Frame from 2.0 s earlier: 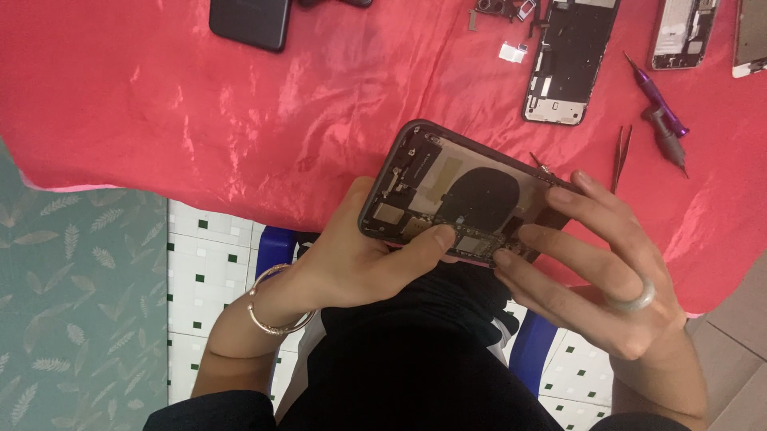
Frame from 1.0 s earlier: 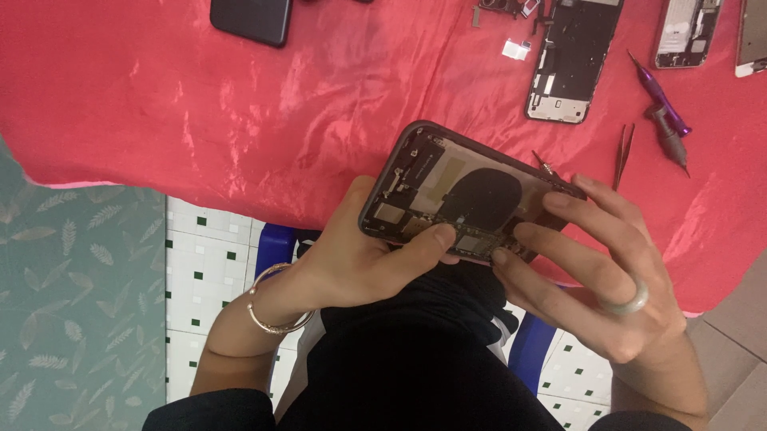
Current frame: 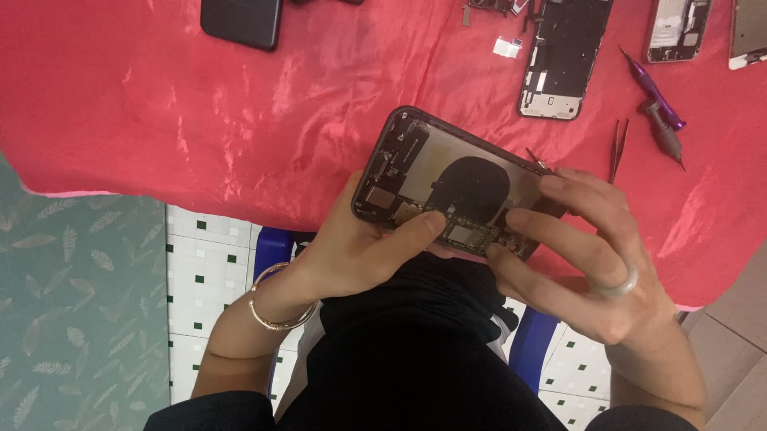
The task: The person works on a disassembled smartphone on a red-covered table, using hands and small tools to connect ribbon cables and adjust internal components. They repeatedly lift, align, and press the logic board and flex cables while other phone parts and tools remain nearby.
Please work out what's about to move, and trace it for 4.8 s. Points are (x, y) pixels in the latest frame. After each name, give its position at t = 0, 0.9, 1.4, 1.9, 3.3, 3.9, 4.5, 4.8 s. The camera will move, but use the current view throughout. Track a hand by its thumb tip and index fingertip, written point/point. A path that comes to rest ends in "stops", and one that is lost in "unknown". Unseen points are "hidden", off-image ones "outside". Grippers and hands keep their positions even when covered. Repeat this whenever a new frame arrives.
open smartphone chassis with logic board: (458, 184) (461, 187) (468, 192) (462, 191) (459, 180) (462, 170) (472, 145) (469, 143)
left hand: (445, 216)/(464, 198) (436, 218)/(455, 189) (448, 215)/(428, 230) (450, 214)/(430, 233) (441, 203)/(444, 203) (444, 195)/(457, 193) (411, 143)/(411, 112) (421, 125)/(415, 118)
right hand: (490, 243)/(507, 248) (522, 278)/(539, 230) (498, 225)/(535, 136) (486, 218)/(525, 156) (487, 219)/(519, 161) (485, 208)/(516, 154) (500, 187)/(528, 123) (493, 184)/(521, 121)

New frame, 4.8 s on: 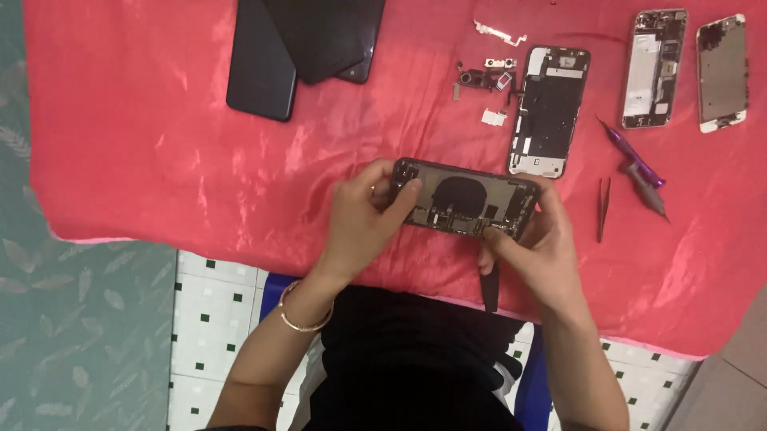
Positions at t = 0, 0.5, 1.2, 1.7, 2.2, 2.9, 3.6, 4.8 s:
open smartphone chassis with logic board: (461, 200) (463, 210) (459, 211) (460, 215) (466, 220) (468, 223) (446, 189) (402, 185)
left hand: (418, 184)/(412, 178) (394, 187)/(417, 183) (390, 195)/(415, 186) (385, 199)/(406, 189) (390, 205)/(413, 194) (392, 210)/(409, 201) (381, 197)/(386, 163) (346, 195)/(345, 165)
right hand: (485, 236)/(508, 181) (491, 244)/(508, 190) (487, 244)/(502, 181) (490, 245)/(504, 180) (498, 239)/(507, 190) (495, 243)/(512, 211) (474, 201)/(488, 148) (366, 191)/(373, 170)

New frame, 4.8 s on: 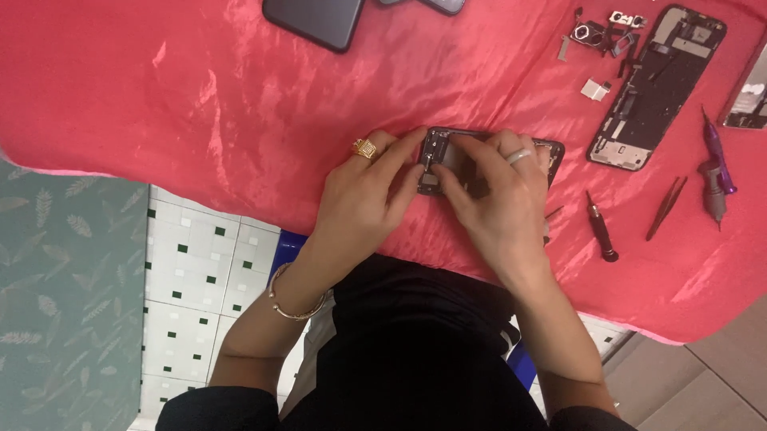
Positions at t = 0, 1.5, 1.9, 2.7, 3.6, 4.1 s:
left hand: (418, 169)/(422, 130) (424, 202)/(430, 133) (425, 200)/(430, 133) (425, 198)/(430, 135) (430, 200)/(430, 135) (432, 201)/(429, 136)
right hand: (437, 164)/(453, 141) (452, 165)/(455, 153) (437, 165)/(453, 155) (440, 163)/(453, 164) (447, 190)/(453, 180) (454, 191)/(457, 183)

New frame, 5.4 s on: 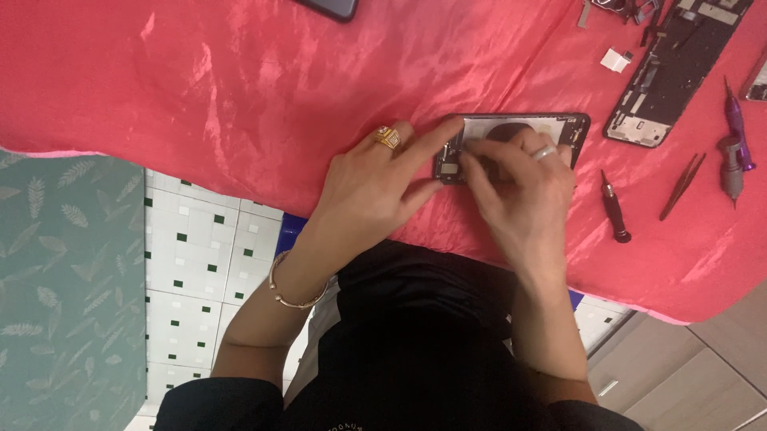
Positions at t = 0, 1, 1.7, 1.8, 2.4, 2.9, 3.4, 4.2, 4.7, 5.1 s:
open smartphone chassis with logic board: (511, 148) (513, 150) (512, 149) (512, 149) (512, 148) (512, 148) (520, 148) (531, 151) stops
left hand: (441, 181)/(454, 121) (442, 182)/(460, 138) (444, 182)/(457, 141) (443, 183)/(458, 140) (443, 185)/(456, 131) (444, 183)/(456, 134) (456, 191)/(467, 138) (498, 175)/(497, 166) (495, 175)/(487, 171) (493, 177)/(489, 170)
right hand: (464, 151)/(466, 149) (456, 172)/(464, 164) (460, 169)/(463, 166) (461, 167)/(463, 165) (462, 166)/(465, 162) (462, 166)/(464, 164) (483, 168)/(489, 162) (523, 182)/(528, 171) (521, 186)/(529, 173) (518, 190)/(515, 177)

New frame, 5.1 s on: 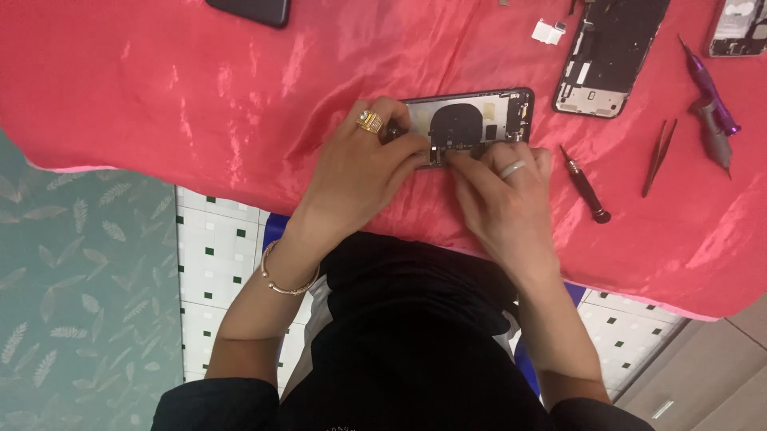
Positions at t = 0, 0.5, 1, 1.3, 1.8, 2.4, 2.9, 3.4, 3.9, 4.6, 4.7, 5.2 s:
left hand: (424, 153)/(423, 147) (425, 156)/(423, 146) (428, 157)/(430, 144) (429, 162)/(431, 150) (419, 159)/(423, 150) (402, 157)/(412, 151) (421, 170)/(421, 153) (446, 175)/(450, 159) (477, 197)/(475, 168) (464, 193)/(470, 167) (464, 192)/(468, 168) (458, 188)/(468, 166)
right hand: (457, 166)/(451, 152) (451, 169)/(438, 154) (440, 177)/(432, 159) (445, 181)/(441, 163) (487, 176)/(484, 161) (437, 186)/(433, 171) (453, 181)/(454, 162) (481, 164)/(479, 145) (487, 178)/(483, 172) stops

